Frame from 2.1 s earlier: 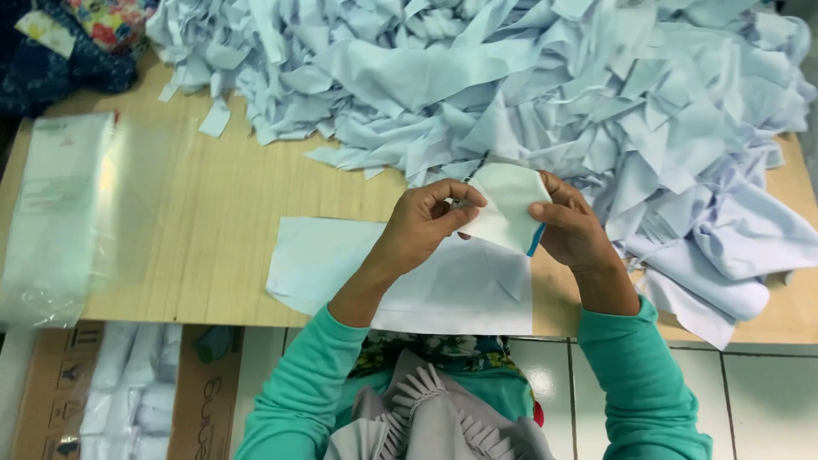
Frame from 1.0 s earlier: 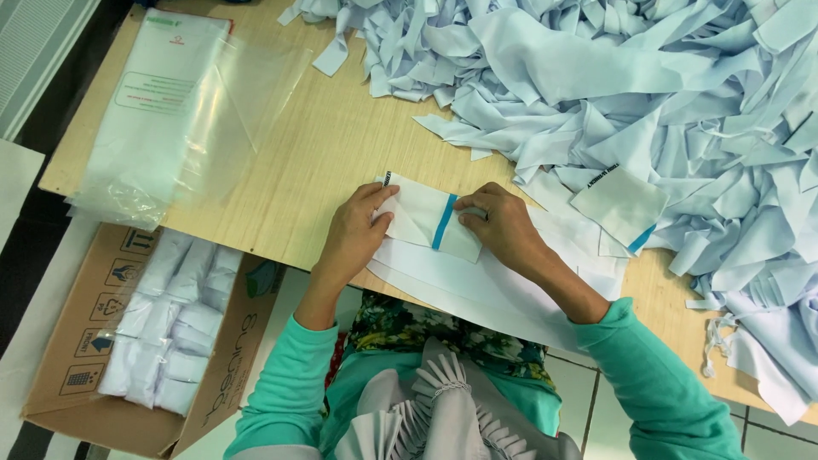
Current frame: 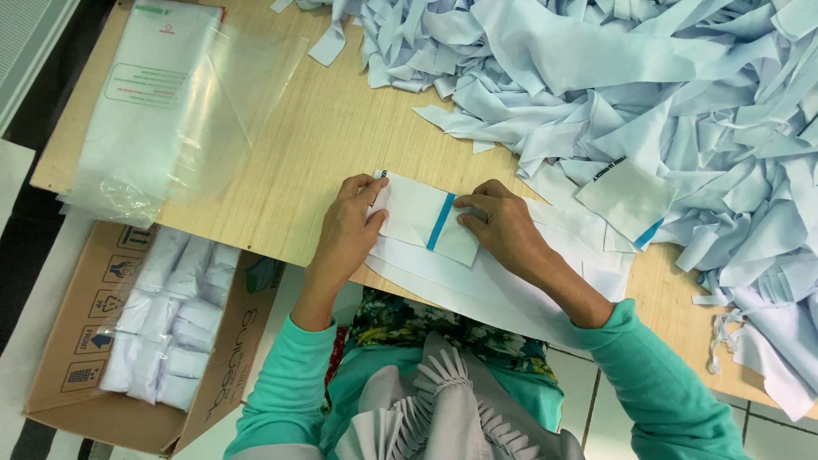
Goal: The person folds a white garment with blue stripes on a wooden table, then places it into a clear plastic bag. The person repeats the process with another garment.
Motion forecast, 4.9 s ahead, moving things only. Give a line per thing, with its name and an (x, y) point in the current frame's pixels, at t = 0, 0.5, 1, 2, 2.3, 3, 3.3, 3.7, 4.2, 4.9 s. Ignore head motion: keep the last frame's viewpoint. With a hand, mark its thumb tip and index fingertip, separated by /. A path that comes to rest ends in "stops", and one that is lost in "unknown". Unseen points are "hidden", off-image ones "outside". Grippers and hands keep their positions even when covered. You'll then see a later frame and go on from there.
small white fabric piece with blue stripe: (628, 202) (628, 202) (623, 199) (514, 294) (474, 300) (509, 298) (534, 292) (533, 292) (535, 296) (534, 299)
left hand: (382, 211)/(384, 180) (387, 210)/(378, 171) (475, 227)/(479, 197) (502, 295)/(510, 263) (455, 296)/(455, 272) (471, 281)/(471, 248) (495, 277)/(500, 245) (494, 277)/(501, 249) (498, 281)/(508, 257) (490, 209)/(494, 196)
right hand: (465, 218)/(460, 205) (529, 217)/(524, 196) (666, 183)/(669, 176) (533, 279)/(524, 260) (509, 314)/(499, 259) (570, 307)/(594, 261) (603, 301)/(632, 261) (585, 317)/(614, 273) (602, 316)/(614, 275) (641, 275)/(654, 256)

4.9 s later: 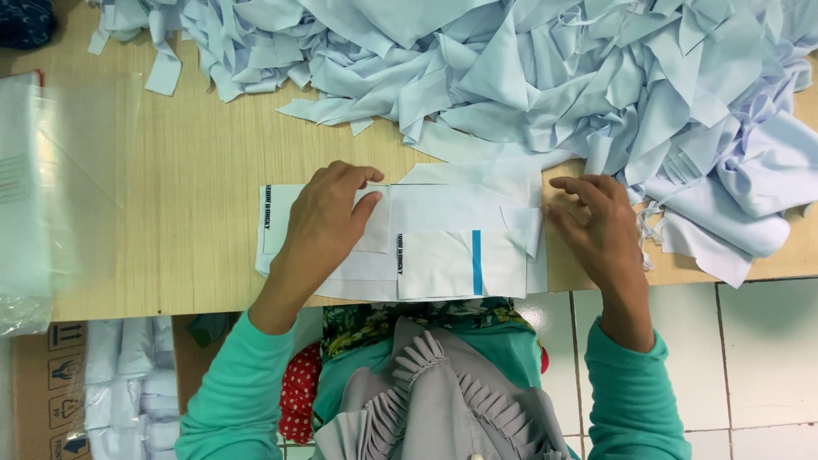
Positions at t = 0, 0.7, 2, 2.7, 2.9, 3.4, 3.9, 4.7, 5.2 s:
large white fabric panel: (401, 233) (405, 230) (404, 242) stops
left hand: (377, 196)/(379, 181) (419, 188)/(418, 179) (411, 222)/(411, 218) (374, 191)/(378, 182) (382, 216)/(379, 198) (391, 270)/(387, 218) (410, 221)/(419, 193) (458, 270)/(466, 221) (511, 286)/(513, 233)
right hand: (548, 208)/(555, 184) (526, 215)/(538, 195) (545, 223)/(529, 216) (541, 228)/(527, 221) (537, 224)/(527, 217) (540, 231)/(528, 220) (537, 231)/(527, 221) (554, 228)/(533, 226) (546, 241)/(528, 227)

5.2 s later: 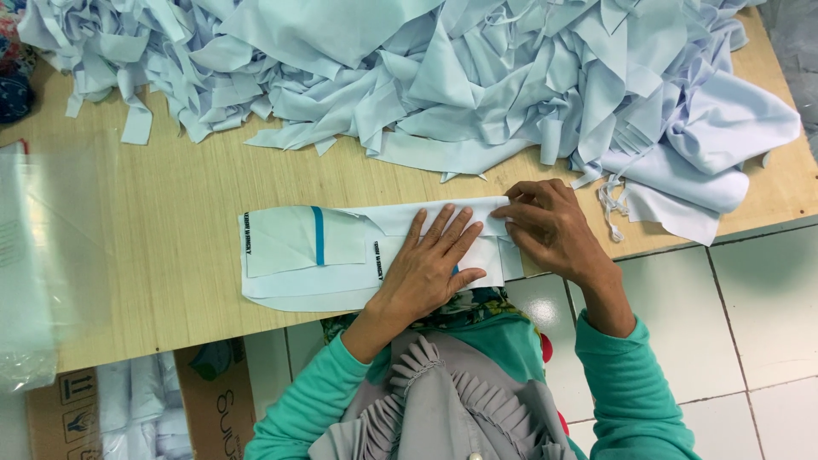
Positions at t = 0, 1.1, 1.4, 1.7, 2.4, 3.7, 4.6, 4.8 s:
large white fabric panel: (382, 252) (375, 252) (375, 252) (375, 252) (359, 250) (367, 256) stops
left hand: (487, 274)/(482, 222) (488, 272)/(479, 223) (488, 269)/(480, 222) (486, 272)/(478, 224) (456, 260)/(454, 251) (266, 232)/(240, 214) (263, 227)/(230, 209) (266, 232)/(232, 221)
right hand: (513, 225)/(494, 215) (494, 190)/(492, 179) (419, 202)/(408, 194) (356, 168)/(349, 164) (321, 205)/(312, 200) (338, 211)/(300, 216) stops

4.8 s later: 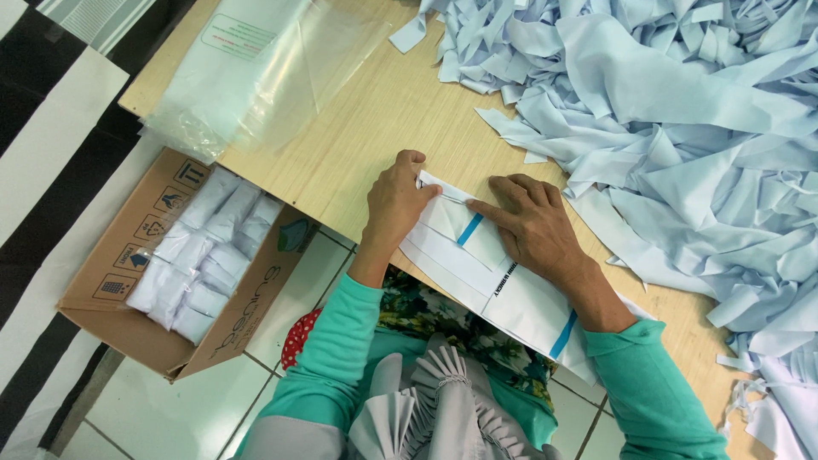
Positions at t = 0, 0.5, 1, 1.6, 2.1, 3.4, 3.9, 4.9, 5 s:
small white fabric piece with blue stripe: (456, 218) (456, 219) (459, 222) (462, 225) (455, 228) (456, 226) (458, 224) (472, 230) (474, 231)
large white fabric panel: (501, 273) (502, 273) (501, 275) (499, 280) (498, 281) (503, 284) (505, 283) (514, 287) (515, 287)
left hand: (436, 189)/(418, 162) (434, 187)/(432, 163) (444, 190)/(459, 172) (459, 228)/(463, 168) (405, 233)/(385, 227) (430, 242)/(427, 241) (434, 232)/(427, 211) (448, 237)/(465, 221) (451, 239)/(467, 224)
right hand: (504, 219)/(472, 202) (501, 219)/(472, 201) (498, 219)/(470, 202) (497, 220)/(459, 205) (497, 219)/(458, 210) (495, 221)/(459, 210) (486, 224)/(464, 218) (492, 218)/(484, 200) (490, 218)/(483, 201)

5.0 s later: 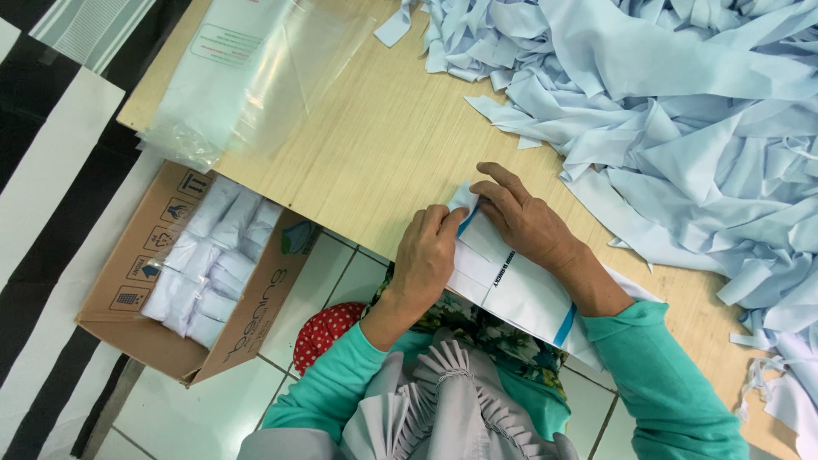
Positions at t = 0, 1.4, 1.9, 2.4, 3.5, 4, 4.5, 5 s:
small white fabric piece with blue stripe: (469, 220) (482, 233) (483, 235) hidden hidden hidden hidden hidden
large white fabric panel: (514, 275) (522, 275) (522, 275) (528, 276) (530, 275) (535, 276) (541, 278) (544, 276)
left hand: (447, 230)/(462, 213) (461, 234)/(447, 207) (461, 235)/(450, 223) (465, 243)/(472, 229) (478, 244)/(493, 211) (482, 245)/(497, 214) (480, 247)/(505, 215) (478, 245)/(490, 206)
right hand: (484, 206)/(475, 188) (485, 204)/(479, 197) (486, 202)/(479, 191) (496, 204)/(483, 197) (502, 185)/(487, 207) (514, 203)/(489, 185) (516, 204)/(490, 186) (506, 206)/(489, 187)

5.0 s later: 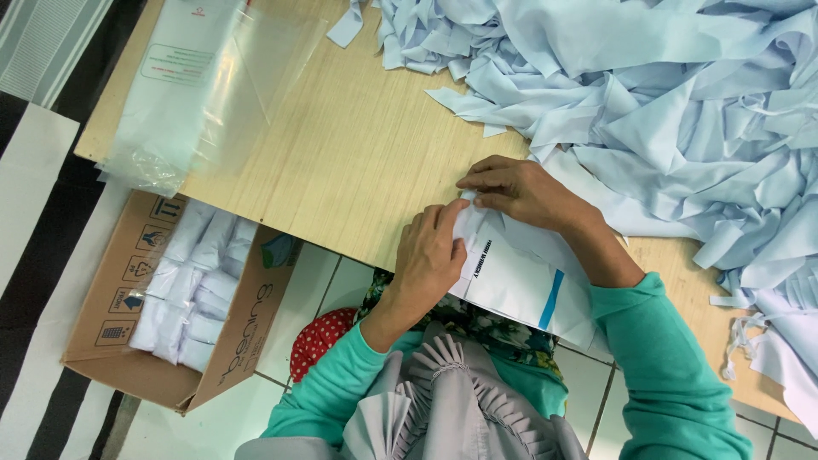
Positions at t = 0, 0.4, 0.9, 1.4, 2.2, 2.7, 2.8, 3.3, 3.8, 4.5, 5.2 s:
small white fabric piece with blue stripe: (519, 285) (519, 284) (430, 238) (434, 229) stops
large white fabric panel: (524, 263) (524, 264) (454, 221) (445, 211) (445, 211) (446, 213) (445, 214) (447, 217) stops
left hand: (457, 239)/(464, 199) (455, 241)/(455, 198) (407, 157)/(421, 129) (457, 173)/(448, 162) (444, 183)/(435, 175) (439, 184)/(449, 169) (440, 184)/(449, 168) (437, 182)/(447, 169) (441, 184)/(451, 167) (441, 185)/(450, 167) (454, 185)/(457, 166)
right hand: (478, 197)/(459, 180) (474, 206)/(468, 190) (449, 148)/(444, 132) (452, 135)/(451, 120) (453, 133)/(452, 120) (458, 137)/(454, 125) (459, 139)/(454, 128) (473, 151)/(458, 154) (470, 145)/(455, 138) (473, 160)/(461, 152) (462, 188)/(473, 179)

